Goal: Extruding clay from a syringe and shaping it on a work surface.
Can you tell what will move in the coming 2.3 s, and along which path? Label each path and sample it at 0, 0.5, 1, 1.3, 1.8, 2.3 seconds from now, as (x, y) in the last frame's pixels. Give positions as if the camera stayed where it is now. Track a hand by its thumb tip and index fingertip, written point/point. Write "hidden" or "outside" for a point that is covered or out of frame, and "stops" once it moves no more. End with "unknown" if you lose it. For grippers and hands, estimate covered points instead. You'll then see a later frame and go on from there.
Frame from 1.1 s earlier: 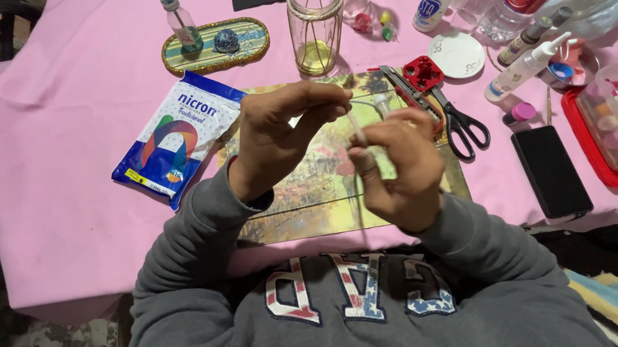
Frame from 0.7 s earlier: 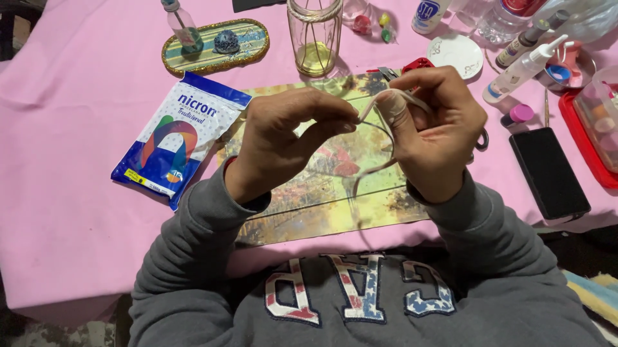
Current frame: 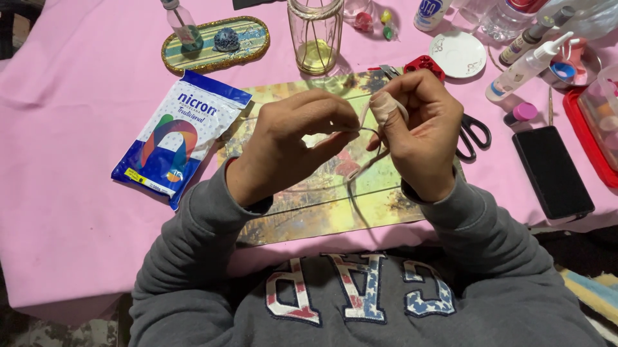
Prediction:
thin beige clay strand: (384, 150) (375, 154) (367, 141) (353, 137) (357, 106) (378, 100)
thin curved dark wire: (378, 137) (367, 141) (368, 125) (361, 112) (364, 95) (368, 111)
left hand: (352, 136)/(354, 123) (349, 142)/(345, 130) (338, 120)/(350, 99) (329, 109)/(337, 87) (332, 93)/(337, 76) (336, 92)/(340, 75)
right hand: (375, 100)/(383, 99) (355, 117)/(356, 118) (365, 110)/(356, 106) (357, 132)/(354, 119) (383, 101)/(389, 97) (387, 107)/(388, 85)

